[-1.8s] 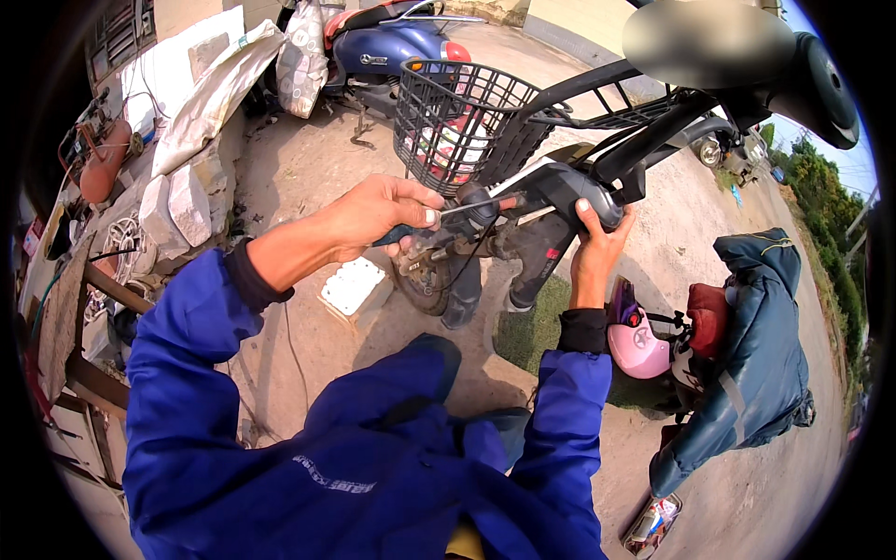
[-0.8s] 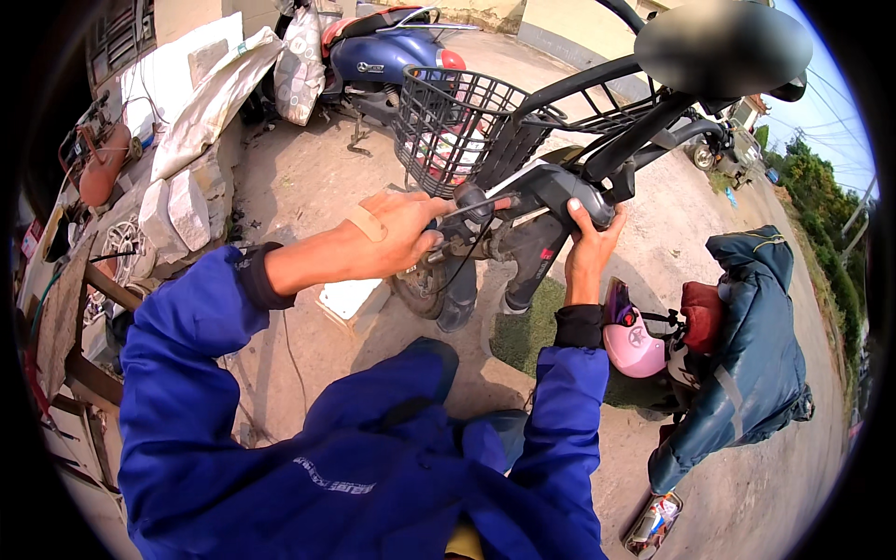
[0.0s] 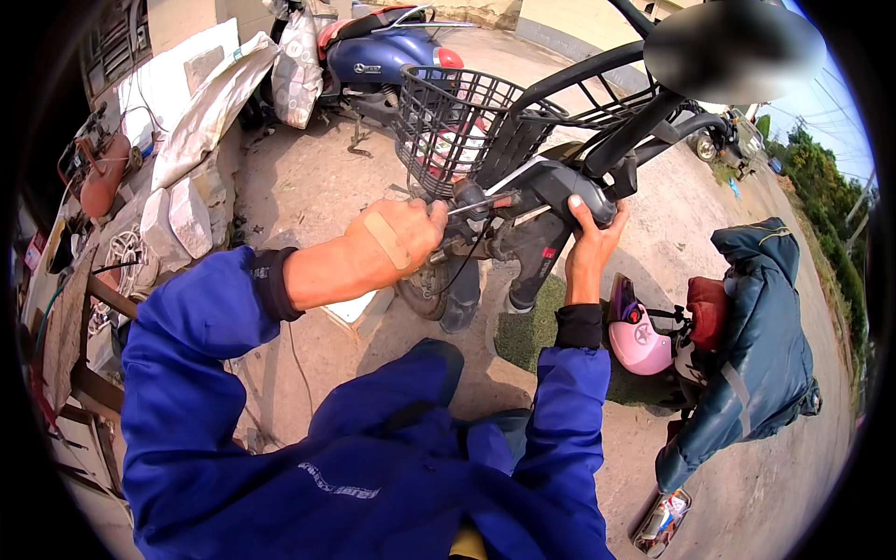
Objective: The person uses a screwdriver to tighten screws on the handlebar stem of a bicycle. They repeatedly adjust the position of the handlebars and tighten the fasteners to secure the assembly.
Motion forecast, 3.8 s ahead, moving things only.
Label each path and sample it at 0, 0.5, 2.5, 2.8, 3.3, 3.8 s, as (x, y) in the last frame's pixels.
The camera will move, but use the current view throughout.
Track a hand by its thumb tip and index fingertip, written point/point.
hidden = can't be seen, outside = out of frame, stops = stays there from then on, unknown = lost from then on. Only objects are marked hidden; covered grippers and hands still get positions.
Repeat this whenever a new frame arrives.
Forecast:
blue-handled screwdriver: (447, 213) (446, 212) (511, 333) (500, 312) (495, 321) (495, 325)
black bicycle with handlebars and front basket: (567, 186) (569, 189) (568, 201) stops
left hand: (419, 229)/(436, 201) (423, 229)/(438, 209) (441, 130)/(422, 124) (430, 147)/(406, 145) (420, 164)/(398, 160) (417, 166)/(387, 168)
right hand: (575, 198)/(612, 189) (577, 203)/(613, 193) (493, 371)/(524, 346) (480, 351)/(511, 326) (472, 357)/(508, 331) (463, 360)/(504, 335)

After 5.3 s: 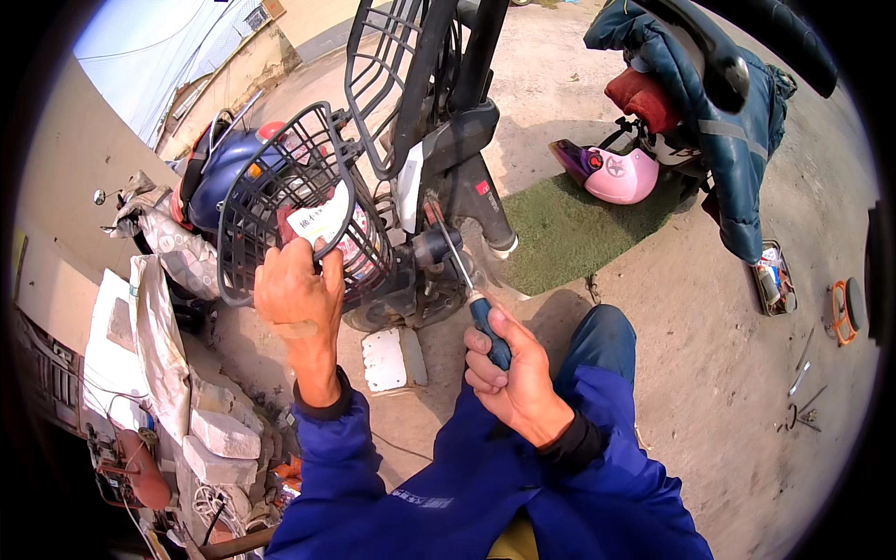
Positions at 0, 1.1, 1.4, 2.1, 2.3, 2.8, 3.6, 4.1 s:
blue-handled screwdriver: (472, 291) (480, 288) (472, 268) (473, 290) (473, 290) (497, 310) (510, 128) (495, 128)
left hand: (324, 248)/(307, 263) (335, 248)/(318, 265) (334, 251)/(317, 268) (328, 248)/(315, 266) (327, 250)/(315, 266) (447, 203)/(418, 156) (434, 152)/(424, 119) (429, 153)/(418, 124)
right hand: (473, 327)/(475, 291) (494, 307)/(481, 274) (481, 321)/(484, 270) (468, 306)/(464, 274) (476, 301)/(462, 269) (498, 316)/(478, 294) (472, 137)/(479, 105) (460, 140)/(467, 101)

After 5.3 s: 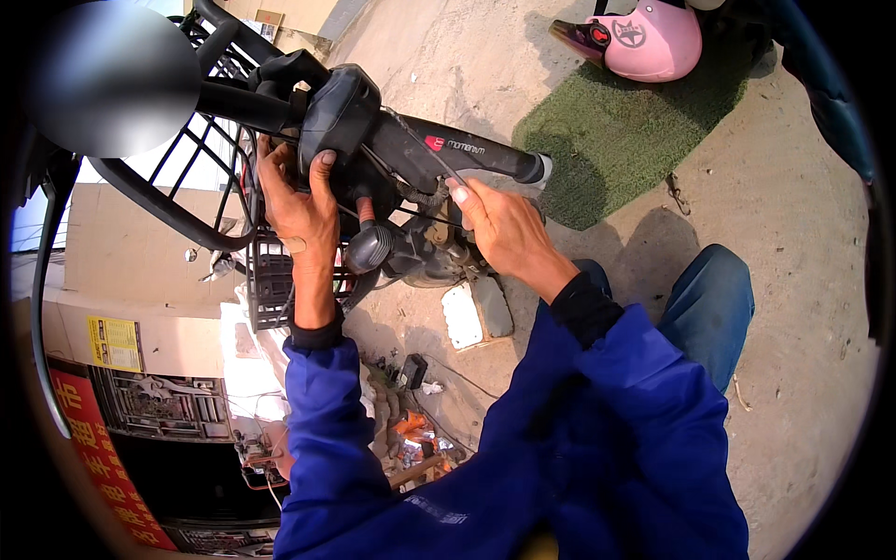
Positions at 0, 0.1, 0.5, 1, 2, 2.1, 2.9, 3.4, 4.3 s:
blue-handled screwdriver: (452, 174) (463, 220) (441, 238) (427, 234) (443, 220) (439, 223) (612, 304) (665, 328) (636, 308)
black bicycle with handlebars and front basket: (337, 118) (332, 122) (324, 119) (312, 128) (310, 141) (313, 143) (340, 129) stops
left hand: (326, 152)/(268, 138) (321, 157)/(267, 145) (315, 148)/(271, 148) (318, 166)/(274, 158) (337, 191)/(318, 180) (340, 192)/(321, 187) (350, 195)/(322, 183) (571, 162)/(568, 160) (536, 176)/(544, 171)
right hand: (456, 192)/(457, 179) (469, 234)/(468, 224) (456, 268)/(443, 223) (435, 246)/(419, 209) (448, 226)/(422, 194) (445, 233)/(421, 198) (592, 301)/(600, 266) (643, 374)/(661, 337) (643, 363)/(663, 328)

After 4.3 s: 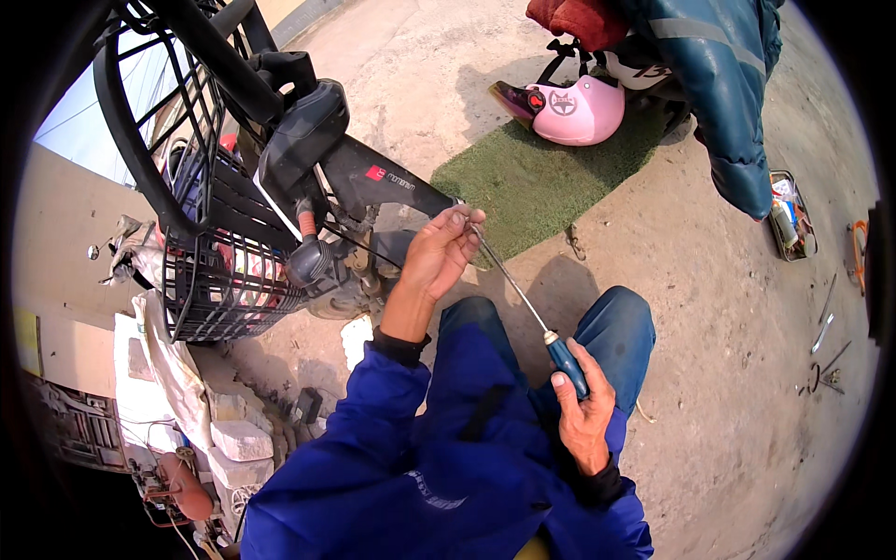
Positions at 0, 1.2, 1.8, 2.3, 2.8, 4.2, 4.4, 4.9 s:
blue-handled screwdriver: (545, 329) (417, 265) (380, 234) (382, 227) (376, 229) (374, 230) (390, 221) (380, 231)
small metal screw: (461, 207) (348, 123) (348, 119) hidden hidden hidden hidden hidden
left hand: (459, 216)/(466, 213) (339, 129)/(355, 120) (344, 122)/(352, 109) (346, 155)/(360, 147) (345, 148)/(360, 154) (352, 159)/(377, 158) (359, 155)/(388, 151) (357, 158)/(381, 160)
right hand: (555, 375)/(570, 345) (423, 339)/(445, 277) (379, 317)/(398, 248) (395, 282)/(397, 245) (378, 295)/(382, 252) (384, 283)/(390, 227) (386, 283)/(403, 219) (394, 280)/(403, 217)

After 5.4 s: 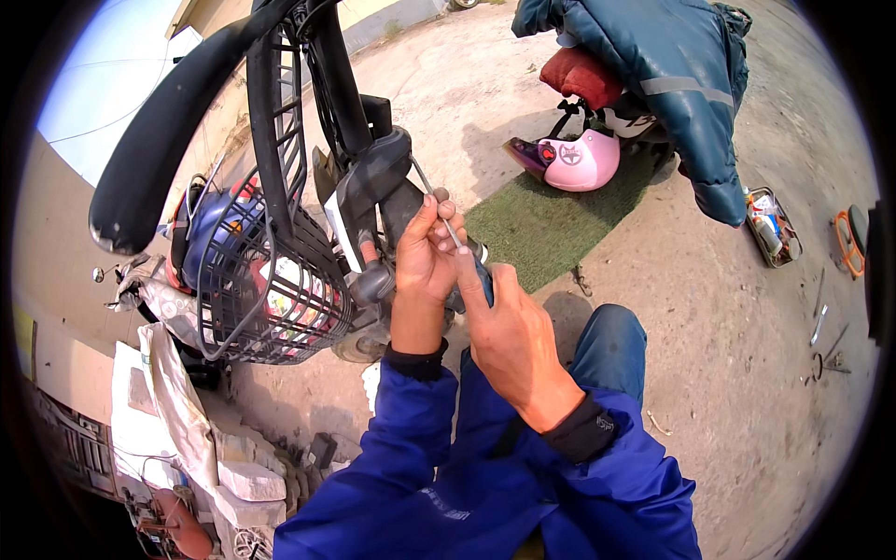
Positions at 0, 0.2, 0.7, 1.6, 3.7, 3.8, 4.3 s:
blue-handled screwdriver: (459, 245) (469, 241) (463, 247) (476, 240) (452, 243) stops
left hand: (422, 198)/(446, 194) (429, 194)/(451, 190) (428, 196)/(447, 191) (439, 221)/(388, 199) (342, 141)/(321, 130) (339, 143)/(323, 130) (342, 149)/(325, 134)
right hand: (467, 301)/(475, 243) (463, 292)/(473, 245) (478, 279)/(481, 240) (489, 272)/(500, 247) (450, 297)/(461, 242) stops

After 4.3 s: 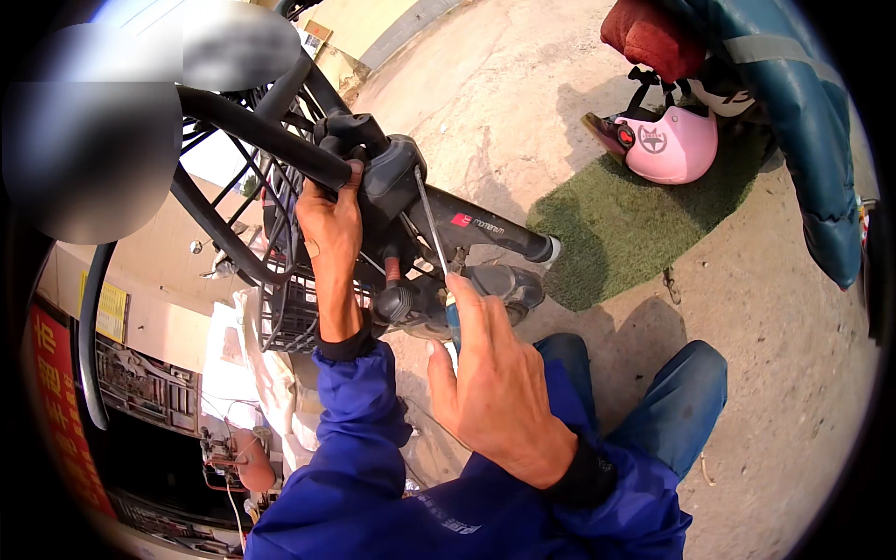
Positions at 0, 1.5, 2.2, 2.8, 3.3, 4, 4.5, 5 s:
blue-handled screwdriver: (447, 277) (465, 285) (460, 280) (455, 284) (452, 287) (471, 274) (465, 282) (464, 285)
left hand: (354, 164)/(340, 148) (364, 191)/(347, 159) (352, 192)/(347, 156) (354, 179)/(352, 168) (383, 194)/(351, 165) (398, 191)/(355, 160) (411, 204)/(347, 172) (396, 196)/(345, 166)
right hand: (438, 351)/(457, 280) (465, 332)/(482, 269) (471, 325)/(480, 289) (467, 332)/(475, 293) (464, 331)/(472, 299) (485, 305)/(492, 282) (476, 329)/(481, 287) (477, 323)/(480, 284)

